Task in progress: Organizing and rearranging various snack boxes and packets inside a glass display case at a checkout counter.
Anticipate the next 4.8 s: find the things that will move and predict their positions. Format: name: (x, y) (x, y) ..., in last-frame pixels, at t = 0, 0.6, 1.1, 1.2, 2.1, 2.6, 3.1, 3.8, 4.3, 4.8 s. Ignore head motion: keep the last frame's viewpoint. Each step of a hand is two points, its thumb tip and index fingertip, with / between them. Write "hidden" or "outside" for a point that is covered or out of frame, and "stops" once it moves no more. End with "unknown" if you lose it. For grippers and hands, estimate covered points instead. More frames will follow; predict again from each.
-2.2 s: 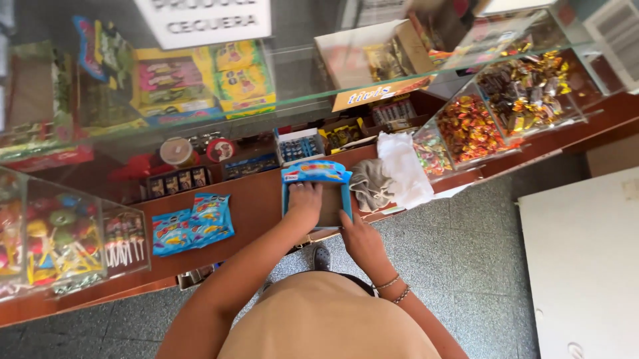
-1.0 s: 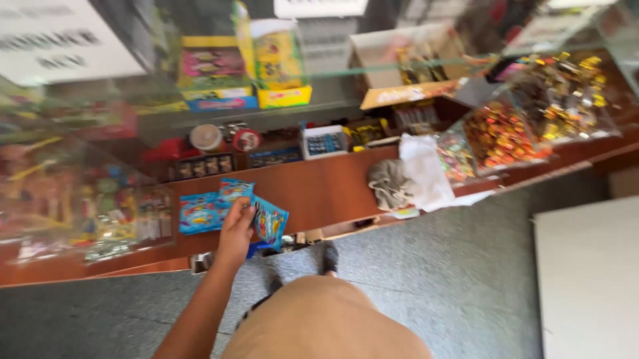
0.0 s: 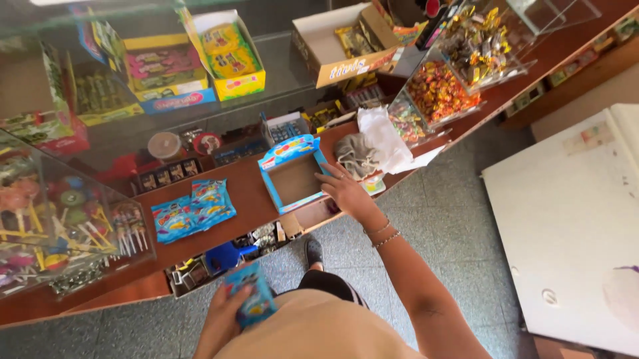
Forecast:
blue cardboard candy display box: (296, 177) (306, 171) (306, 171) (306, 171) (306, 171) (306, 171) (306, 171) (318, 157) (322, 159) (336, 150)
grey-brown cleaning cloth: (355, 156) (363, 144) (412, 218) (430, 234) (427, 215) (389, 226) (375, 225) (348, 203) (349, 196) (364, 193)
blue candy packet: (251, 294) (277, 269) (317, 213) (328, 216) (468, 265) (388, 250) (285, 225) (278, 184) (306, 167) (306, 167)
blue candy packet: (211, 197) (211, 197) (211, 197) (211, 197) (211, 197) (211, 197) (211, 197) (211, 197) (213, 187) (270, 195)
left hand: (250, 285)/(248, 267) (275, 261)/(280, 240) (309, 212)/(307, 210) (313, 204)/(300, 226) (412, 242)/(423, 242) (347, 228)/(352, 242) (271, 218)/(275, 228) (259, 178)/(253, 172) (219, 189)/(192, 174) (275, 189)/(271, 197)
right hand: (323, 192)/(327, 193) (370, 149)/(373, 143) (447, 207)/(432, 203) (464, 232)/(452, 218) (432, 224)/(429, 225) (395, 218)/(386, 209) (374, 218)/(374, 211) (332, 186)/(338, 178) (342, 183)/(352, 177) (356, 180)/(357, 161)

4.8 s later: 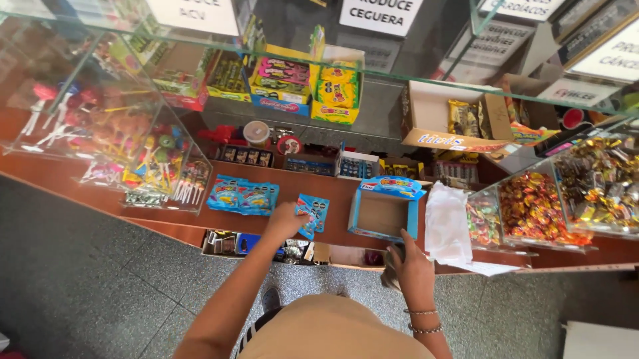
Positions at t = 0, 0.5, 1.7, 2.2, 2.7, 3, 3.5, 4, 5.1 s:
grey-brown cleaning cloth: (392, 267) (387, 278) (354, 225) (390, 277) (397, 280) (399, 277) (362, 226) (351, 221) (322, 228)
blue candy packet: (306, 219) (318, 207) (343, 251) (320, 215) (323, 206) stops
blue candy packet: hidden hidden hidden hidden hidden (247, 198) (317, 206) (324, 208) (315, 251)
left hand: (312, 216)/(305, 221) (324, 212)/(320, 206) (318, 229)/(338, 220) (312, 201)/(302, 182) (344, 230)/(341, 203) (264, 214)/(267, 202) (298, 205)/(305, 196) (306, 215)/(312, 197) (296, 219)/(316, 218)
right hand: (390, 251)/(402, 233) (413, 263)/(402, 259) (361, 241)/(358, 212) (402, 266)/(393, 270) (416, 270)/(404, 272) (423, 266)/(415, 261) (364, 258)/(356, 224) (364, 225)/(358, 208) (333, 243)/(319, 228)

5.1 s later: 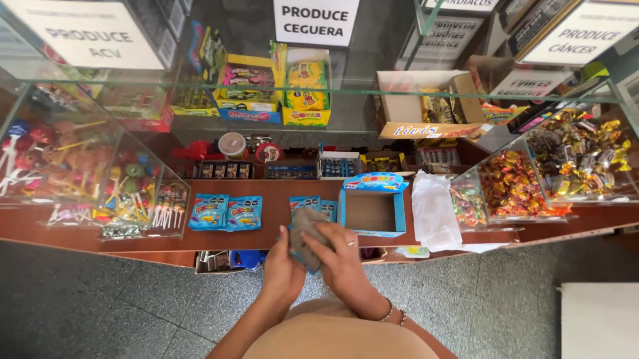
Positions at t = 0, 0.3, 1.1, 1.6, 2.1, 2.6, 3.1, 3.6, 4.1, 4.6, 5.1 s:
grey-brown cleaning cloth: (308, 234) (367, 243) (394, 261) (379, 251) (293, 228) (296, 238) (383, 236) (405, 256) (393, 255) (394, 251) (302, 236)
blue candy packet: (303, 259) (280, 227) (278, 216) stops
blue candy packet: (209, 211) (209, 211) (212, 207) (228, 202) (312, 202) (325, 211) (297, 217) stops
blue candy packet: hidden hidden hidden hidden (208, 214) (208, 214) (208, 214) (208, 214) (212, 209) (223, 212) (322, 209)
left hand: (281, 228)/(302, 223) (270, 210)/(268, 237) (222, 209)/(193, 204) (223, 203)/(216, 201) (294, 223)/(310, 215) (288, 234)/(304, 228) (288, 211)/(289, 203) (263, 223)/(266, 204) (216, 217)/(197, 208) (226, 222)/(203, 209) (294, 234)/(303, 221)
right hand: (321, 248)/(304, 235) (376, 251)/(365, 228) (403, 256)/(397, 243) (395, 249)/(390, 237) (310, 244)/(290, 228) (310, 252)/(287, 235) (393, 230)/(386, 214) (429, 249)/(409, 237) (414, 246)/(394, 239) (414, 250)/(403, 239) (312, 252)/(299, 232)

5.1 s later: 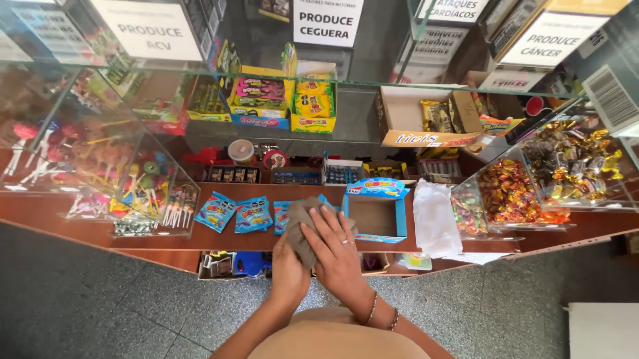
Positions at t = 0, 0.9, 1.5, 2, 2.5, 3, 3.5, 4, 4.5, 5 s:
grey-brown cleaning cloth: (305, 229) (400, 276) (415, 274) (391, 266) (351, 243) (339, 226) (390, 251) (414, 259) (382, 251) (392, 257)
blue candy packet: (324, 203) (315, 214) (326, 211) stops
blue candy packet: (254, 214) (254, 214) (254, 214) (229, 211) (326, 224) (315, 236) (300, 211) (314, 229) (318, 249) (290, 217)
left hand: (297, 230)/(307, 219) (303, 197)/(309, 196) (258, 214)/(267, 212) (240, 213)/(229, 222) (312, 226)/(297, 217) (295, 236)/(310, 246) (288, 200)/(287, 191) (264, 218)/(253, 210) (302, 248)/(316, 239) (281, 203)/(284, 202)
right hand: (314, 245)/(302, 225) (410, 271)/(403, 261) (426, 269)/(418, 265) (403, 261)/(396, 254) (349, 243)/(344, 236) (347, 237)/(342, 208) (397, 249)/(394, 230) (426, 253)/(422, 245) (391, 244)/(390, 234) (401, 250)/(398, 239)

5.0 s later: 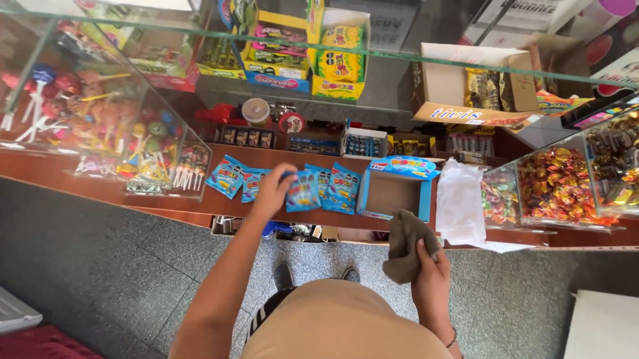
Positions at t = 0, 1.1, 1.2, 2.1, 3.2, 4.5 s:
grey-brown cleaning cloth: (408, 246) (406, 249) (404, 244) (311, 226) (366, 240) (309, 232)
blue candy packet: (254, 184) (244, 177) (255, 182) hidden (266, 177) (266, 177)
left hand: (295, 175)/(297, 173) (250, 180)/(241, 174) (258, 184)/(232, 176) (299, 219)/(313, 229) (228, 171)/(223, 171) (290, 224)/(300, 213)
right hand: (420, 240)/(418, 227) (421, 247)/(417, 237) (418, 247)/(412, 236) (323, 242)/(304, 225) (376, 244)/(365, 219) (322, 244)/(297, 234)

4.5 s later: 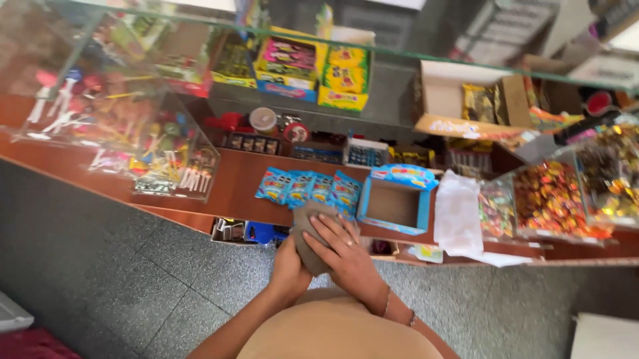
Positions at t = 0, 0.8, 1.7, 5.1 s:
grey-brown cleaning cloth: (316, 236) (227, 184) (227, 184) hidden
blue candy packet: hidden (219, 213) (387, 194) (383, 195)
left hand: (298, 227)/(307, 218) (221, 220)/(220, 213) unknown
right hand: (328, 246)/(305, 235) (232, 225)/(236, 216) (395, 200)/(404, 200) (362, 249)/(358, 249)

